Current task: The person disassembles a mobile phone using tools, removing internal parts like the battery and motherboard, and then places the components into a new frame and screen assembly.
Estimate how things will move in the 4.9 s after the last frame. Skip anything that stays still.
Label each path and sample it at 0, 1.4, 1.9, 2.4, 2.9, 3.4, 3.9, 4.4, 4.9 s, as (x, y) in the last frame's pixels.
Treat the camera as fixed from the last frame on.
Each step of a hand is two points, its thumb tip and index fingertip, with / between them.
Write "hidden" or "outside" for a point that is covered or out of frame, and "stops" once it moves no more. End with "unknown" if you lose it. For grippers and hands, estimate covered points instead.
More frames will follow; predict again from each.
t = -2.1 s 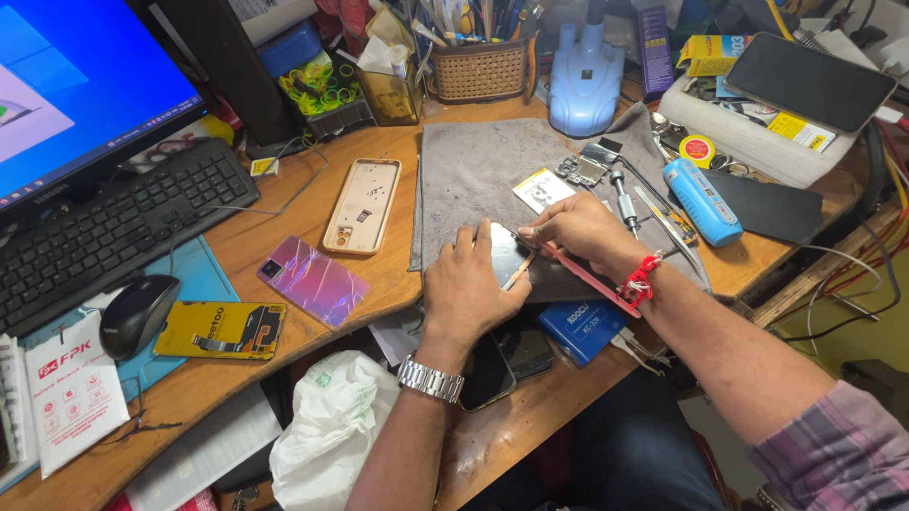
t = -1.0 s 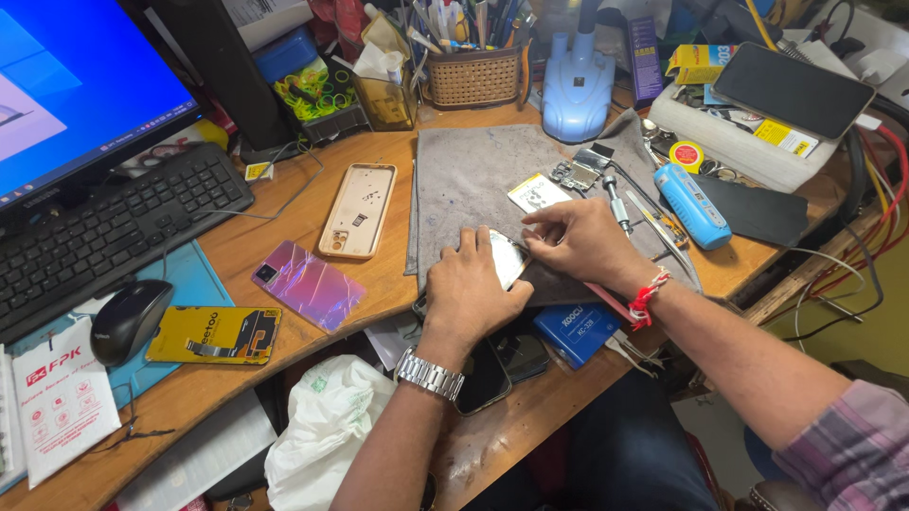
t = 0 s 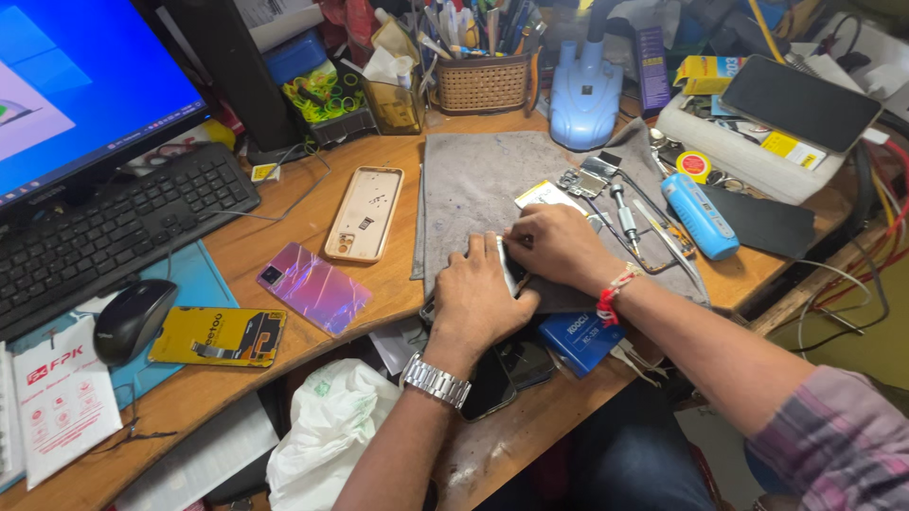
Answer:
right hand: (514, 246)/(517, 241) (597, 235)/(598, 225) (532, 254)/(538, 248) (523, 252)/(534, 252) (521, 255)/(524, 247) (528, 254)/(541, 253) (518, 247)/(531, 245) (513, 251)/(526, 250) (509, 248)/(518, 245)

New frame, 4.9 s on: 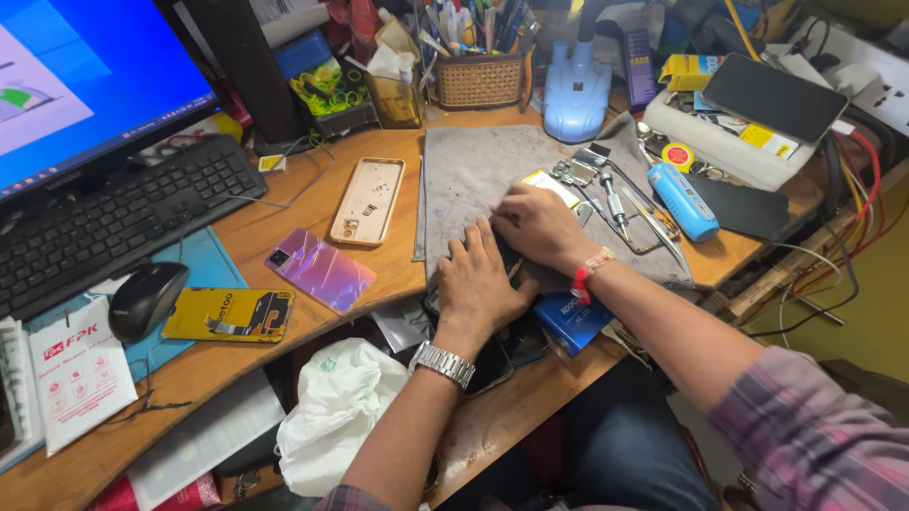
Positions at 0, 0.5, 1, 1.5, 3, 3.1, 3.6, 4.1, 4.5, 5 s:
phone frame with orange edges: (504, 258) (505, 258) (505, 250) (506, 254) (505, 255) (503, 251) (507, 256) (494, 255) (483, 288) (496, 292)
orange-pink toothbrush: hidden hidden hidden hidden hidden hidden (625, 295) (583, 228) (597, 224) (624, 215)
left hand: (533, 282)/(476, 217) (531, 285)/(477, 219) (525, 278)/(474, 214) (531, 280)/(478, 216) (525, 277)/(476, 214) (522, 276)/(474, 215) (525, 278)/(477, 215) (514, 286)/(463, 209) (458, 265)/(517, 230) (473, 263)/(529, 238)
right hand: (501, 226)/(510, 224) (500, 225)/(512, 227) (507, 227)/(509, 214) (509, 225)/(514, 216) (525, 229)/(522, 223) (556, 233)/(553, 225) (592, 237)/(593, 229) (535, 210)/(551, 211) (543, 238)/(531, 239) (555, 230)/(528, 224)

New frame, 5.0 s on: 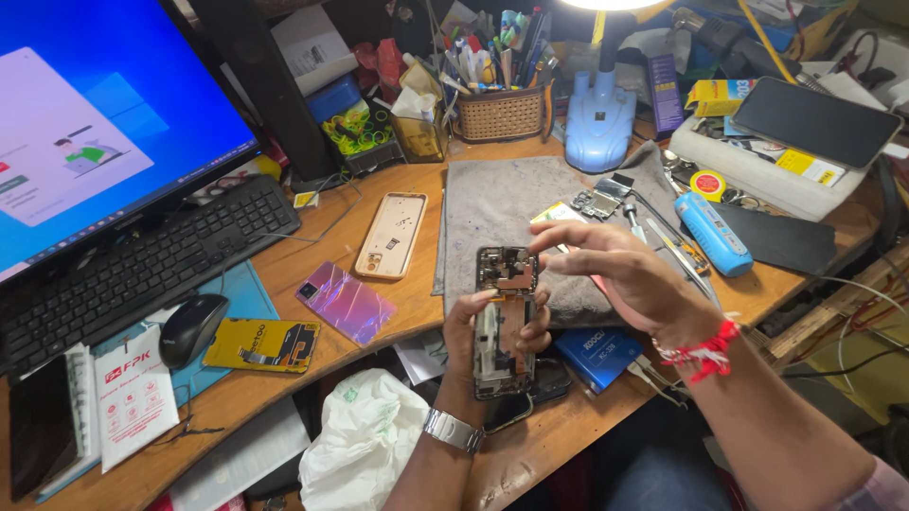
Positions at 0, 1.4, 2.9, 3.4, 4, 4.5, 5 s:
phone frame with orange edges: (504, 321) (532, 348) (548, 349) (575, 392) (534, 320) (491, 330) (463, 326)
left hand: (481, 293)/(539, 267) (515, 339)/(577, 289) (591, 357)/(504, 285) (548, 329)/(565, 316) (506, 285)/(514, 276) (438, 296)/(483, 272) (412, 291)/(458, 269)
right hand: (561, 261)/(537, 253) (581, 247)/(554, 257) (571, 307)/(565, 316) (595, 321)/(583, 325) (556, 319)/(544, 293) (517, 331)/(503, 312) (620, 213)/(634, 221)

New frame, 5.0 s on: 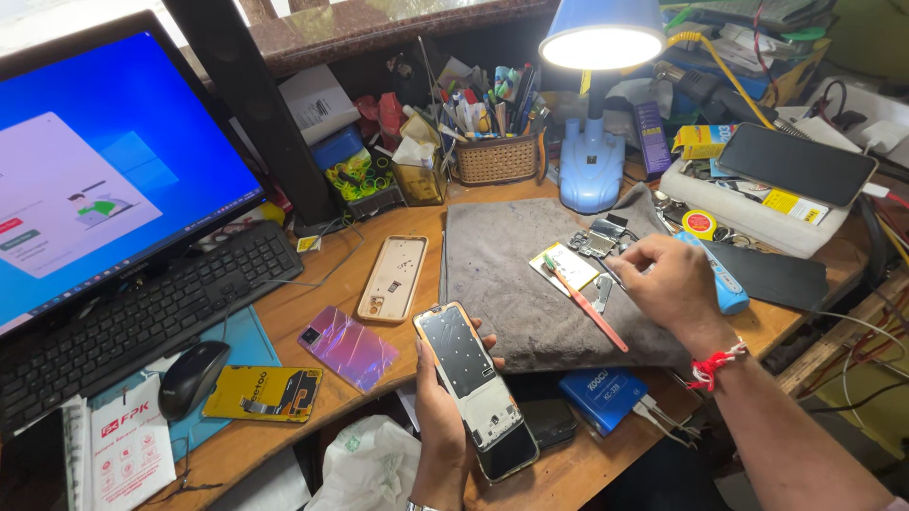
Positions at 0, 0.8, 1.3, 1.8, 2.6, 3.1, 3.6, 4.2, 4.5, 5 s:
phone frame with orange edges: (467, 376) (499, 365) (506, 366) (495, 353) (502, 354) (507, 368) (508, 381) (493, 385) (504, 381) (511, 299)
orange-pink toothbrush: (585, 305) (613, 268) (546, 316) (526, 331) (501, 339) (496, 337) (555, 284) (659, 230) (583, 298) (522, 273)
left hand: (416, 341)/(461, 318) (440, 326)/(492, 301) (455, 327)/(507, 311) (441, 316)/(505, 300) (453, 328)/(499, 315) (451, 329)/(495, 325) (443, 335)/(520, 316) (429, 342)/(489, 317) (442, 336)/(516, 317) (461, 267)/(511, 252)
right hand: (616, 260)/(631, 267) (622, 281)/(618, 270) (562, 320)/(550, 303) (551, 345)/(540, 330) (490, 356)/(494, 336) (505, 352)/(507, 348) (566, 297)/(568, 297) (639, 242)/(629, 256) (580, 314)/(576, 295) (542, 270)/(534, 261)

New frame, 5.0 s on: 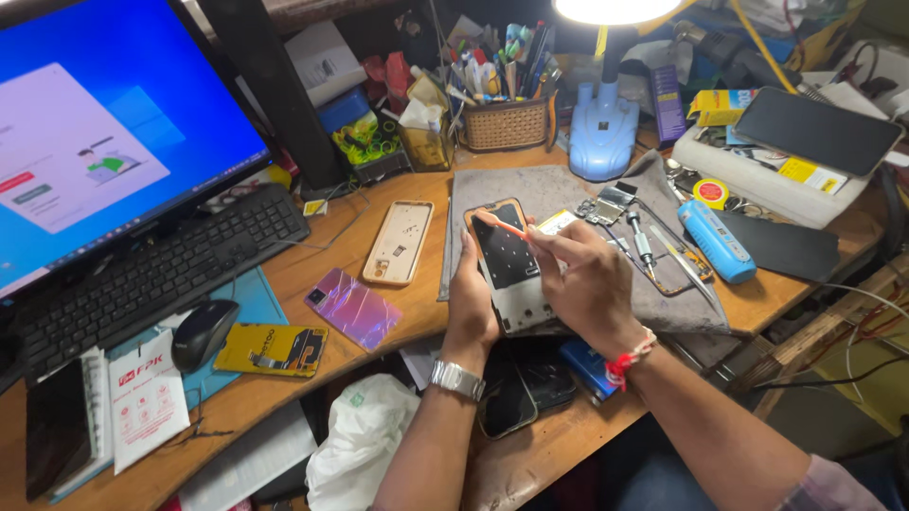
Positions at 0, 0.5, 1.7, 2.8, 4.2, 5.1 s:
orange-pink toothbrush: (520, 234) (537, 220) (617, 223) (643, 219) stops
left hand: (462, 233)/(512, 219) (463, 229)/(506, 219) (451, 230)/(500, 213) (469, 224)/(517, 218) (482, 224)/(528, 225) (482, 229)/(518, 230)
right hand: (543, 236)/(535, 227) (536, 239)/(523, 230) (618, 239)/(618, 233) (511, 209)/(515, 206) (527, 204)/(521, 212) (528, 229)/(519, 213)

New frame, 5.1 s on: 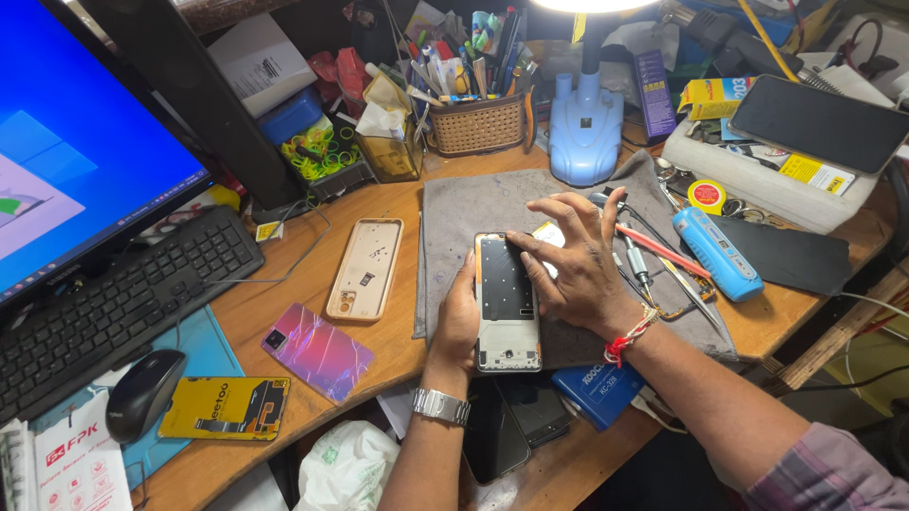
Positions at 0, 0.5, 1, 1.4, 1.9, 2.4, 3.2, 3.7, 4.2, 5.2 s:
silver metal tweezers: (689, 290) (689, 290) (689, 290) (689, 290) (689, 290) (689, 290) (689, 290) (689, 290) (689, 290) (618, 211)
left hand: (466, 257)/(508, 255) (465, 257)/(505, 252) (465, 258)/(505, 252) (466, 257)/(509, 252) (467, 257)/(507, 253) (464, 257)/(504, 251) (467, 259)/(506, 254) (468, 259)/(507, 253) (471, 254)/(525, 248) (474, 253)/(529, 247)
right hand: (521, 260)/(510, 241) (524, 261)/(512, 242) (522, 262)/(509, 241) (523, 262)/(510, 240) (520, 262)/(508, 241) (522, 264)/(512, 247) (524, 268)/(503, 250) (522, 271)/(504, 250) (546, 232)/(547, 214) (620, 213)/(609, 205)

